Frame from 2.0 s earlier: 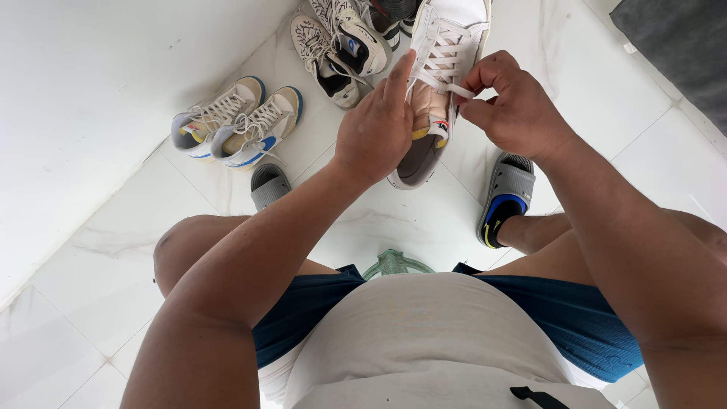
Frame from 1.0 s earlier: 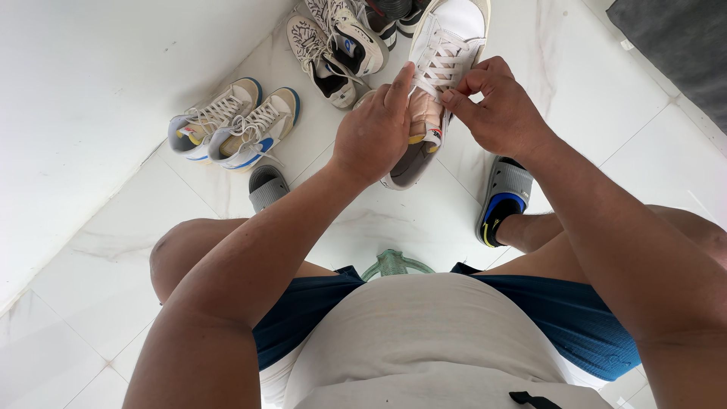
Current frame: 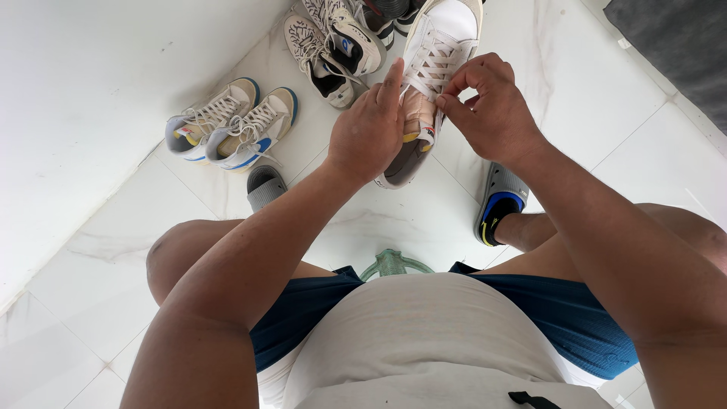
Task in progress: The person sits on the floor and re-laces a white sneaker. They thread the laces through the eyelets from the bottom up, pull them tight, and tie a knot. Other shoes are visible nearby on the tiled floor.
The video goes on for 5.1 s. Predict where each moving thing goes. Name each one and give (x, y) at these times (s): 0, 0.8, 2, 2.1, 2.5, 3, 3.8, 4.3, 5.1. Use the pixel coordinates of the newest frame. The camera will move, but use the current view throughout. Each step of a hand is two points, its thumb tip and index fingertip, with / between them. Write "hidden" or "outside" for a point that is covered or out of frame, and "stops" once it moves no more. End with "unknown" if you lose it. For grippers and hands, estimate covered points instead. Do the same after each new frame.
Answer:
white low-top sneaker with black swoosh: (429, 91) (430, 89) (429, 91) (429, 91) (423, 80) (429, 86) (406, 70) (418, 84) (423, 87)
white shoelace: (434, 70) (436, 72) (433, 71) (434, 71) (435, 75) (435, 68) (415, 56) (419, 66) (418, 62)
left hand: (402, 106)/(394, 58) (403, 107)/(395, 58) (403, 108)/(394, 56) (403, 108)/(393, 57) (396, 98)/(384, 48) (404, 103)/(393, 52) (379, 89)/(367, 49) (394, 109)/(373, 65) (420, 106)/(415, 97)
right hand: (441, 103)/(448, 101) (457, 94)/(465, 87) (440, 100)/(454, 101) (440, 100)/(454, 102) (470, 88)/(483, 99) (437, 97)/(451, 86) (474, 85)/(488, 92) (425, 104)/(451, 121) (438, 106)/(463, 117)

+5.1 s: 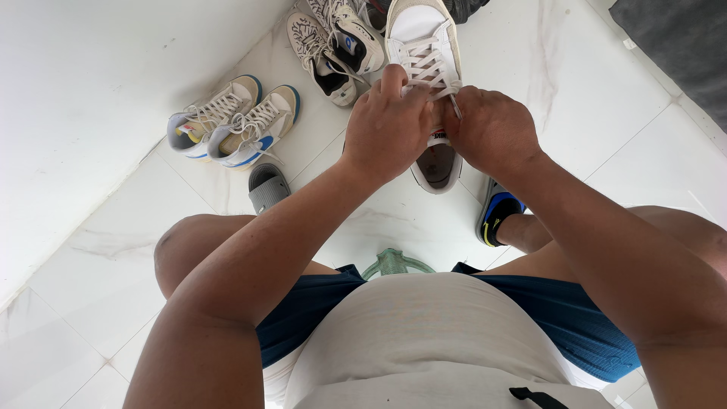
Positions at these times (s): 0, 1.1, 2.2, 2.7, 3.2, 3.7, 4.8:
white low-top sneaker with black swoosh: (429, 91) (441, 99) (452, 96) (436, 118) (466, 92) (438, 108) (446, 97)
white shoelace: (426, 66) (437, 77) (445, 72) (433, 92) (450, 74) (433, 82) (433, 69)
left hand: (427, 109)/(422, 100) (413, 99)/(413, 85) (422, 98)/(417, 75) (421, 119)/(413, 123) (373, 70)/(365, 66) (432, 114)/(424, 112) (431, 102)/(422, 94)
right hand: (444, 110)/(468, 121) (461, 103)/(485, 118) (472, 100)/(495, 113) (450, 121)/(474, 130) (488, 93)/(507, 108) (453, 114)/(476, 125) (464, 99)/(486, 115)

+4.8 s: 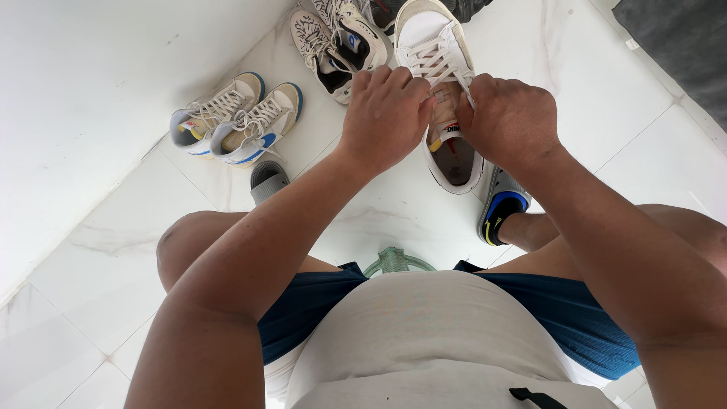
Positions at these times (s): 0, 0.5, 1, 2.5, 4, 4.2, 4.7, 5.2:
white low-top sneaker with black swoosh: (445, 93) (451, 87) (446, 92) (427, 81) (427, 85) (429, 84) (447, 98) (422, 86)
white shoelace: (433, 65) (443, 59) (436, 65) (428, 54) (430, 63) (433, 64) (456, 65) (426, 64)
left hand: (430, 98)/(422, 91) (425, 100)/(417, 93) (415, 102)/(401, 96) (401, 77)/(385, 104) (406, 101)/(392, 104) (407, 101)/(391, 105) (430, 118)/(414, 122) (400, 108)/(385, 105)
right hand: (464, 96)/(486, 112) (473, 89)/(493, 105) (468, 92)/(489, 107) (448, 99)/(468, 114) (473, 81)/(487, 86) (471, 89)/(482, 87) (439, 103)/(452, 99) (475, 85)/(486, 96)

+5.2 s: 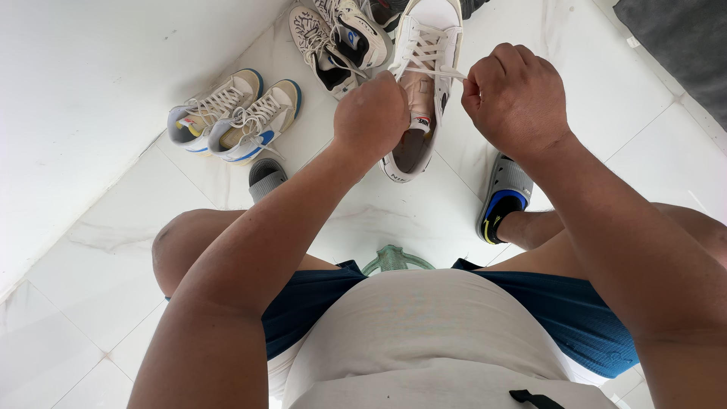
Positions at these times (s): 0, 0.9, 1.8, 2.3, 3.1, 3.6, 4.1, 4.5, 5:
white low-top sneaker with black swoosh: (423, 82) (441, 96) (423, 89) (439, 97) (425, 88) (431, 91) (405, 77) (359, 59) (373, 79)
white shoelace: (427, 59) (451, 65) (425, 66) (448, 66) (428, 65) (434, 62) (415, 59) (369, 42) (370, 46)
left hand: (401, 103)/(385, 101) (423, 118)/(409, 120) (404, 111)/(389, 109) (420, 119)/(405, 119) (406, 112)/(392, 108) (409, 114)/(397, 113) (382, 96)/(373, 94) (350, 90)/(340, 89) (367, 111)/(355, 109)
right hand: (477, 81)/(487, 92) (439, 97)/(453, 98) (459, 106)/(464, 85) (437, 101)/(449, 99) (440, 98)/(454, 85) (438, 93)/(451, 96) (461, 83)/(471, 92) (462, 81)/(479, 89) (397, 80)/(414, 91)

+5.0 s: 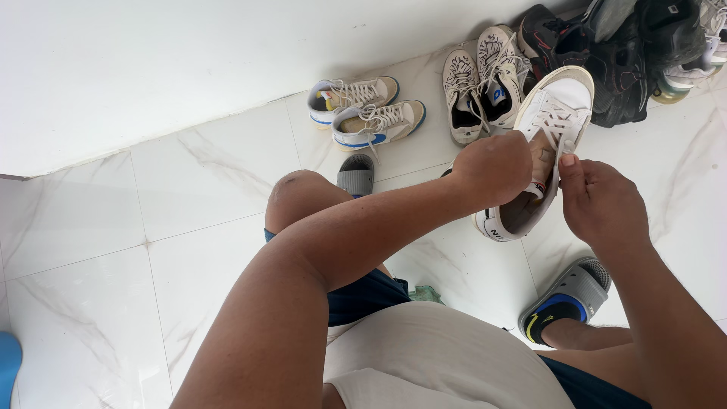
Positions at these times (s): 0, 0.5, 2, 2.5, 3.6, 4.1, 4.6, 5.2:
white low-top sneaker with black swoosh: (541, 153) (556, 155) (579, 194) (584, 179) (614, 174) (601, 182) (602, 177) (616, 170)
white shoelace: (557, 127) (575, 135) (594, 123) (603, 151) (632, 147) (618, 144) (622, 144) (637, 139)
left hand: (517, 175)/(507, 167) (511, 176)/(508, 168) (588, 176)/(593, 174) (552, 172)/(565, 154) (574, 161)/(565, 160) (618, 173)/(606, 170) (598, 168)/(591, 163) (575, 147)/(581, 120)
right hand: (567, 166)/(568, 182) (590, 182)/(600, 200) (599, 185)/(616, 207) (610, 176)/(620, 200) (651, 176)/(654, 201) (624, 181)/(630, 202) (629, 171)/(637, 190) (651, 171)/(657, 193)

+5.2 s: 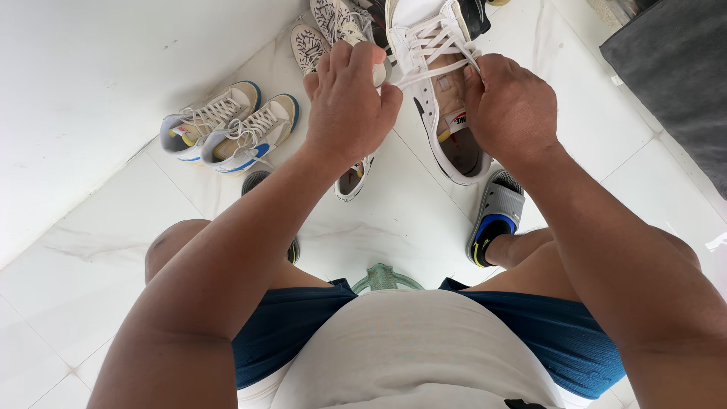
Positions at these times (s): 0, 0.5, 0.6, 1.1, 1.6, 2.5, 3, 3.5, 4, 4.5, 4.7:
white low-top sneaker with black swoosh: (443, 85) (430, 103) (429, 101) (439, 91) (427, 107) (426, 99) (431, 110) (434, 123) (418, 119) (432, 125) (435, 128)
white shoelace: (433, 52) (421, 61) (422, 62) (429, 62) (417, 65) (419, 65) (441, 70) (440, 83) (432, 86) (441, 86) (444, 89)
left hand: (389, 86)/(380, 57) (430, 96)/(424, 94) (430, 99)/(422, 97) (407, 100)/(399, 99) (426, 102)/(422, 103) (424, 112)/(386, 119) (419, 121)/(403, 121) (415, 117)/(403, 123) (392, 103)/(385, 106) (423, 131)/(408, 132) (423, 135)/(411, 136)
right hand: (469, 72)/(485, 89) (446, 93)/(461, 101) (450, 87)/(465, 98) (464, 74)/(479, 87) (440, 96)/(458, 106) (450, 98)/(467, 112) (424, 118)/(434, 104) (436, 105)/(448, 105) (466, 110)/(473, 110) (429, 117)/(439, 112) (432, 117)/(441, 116)

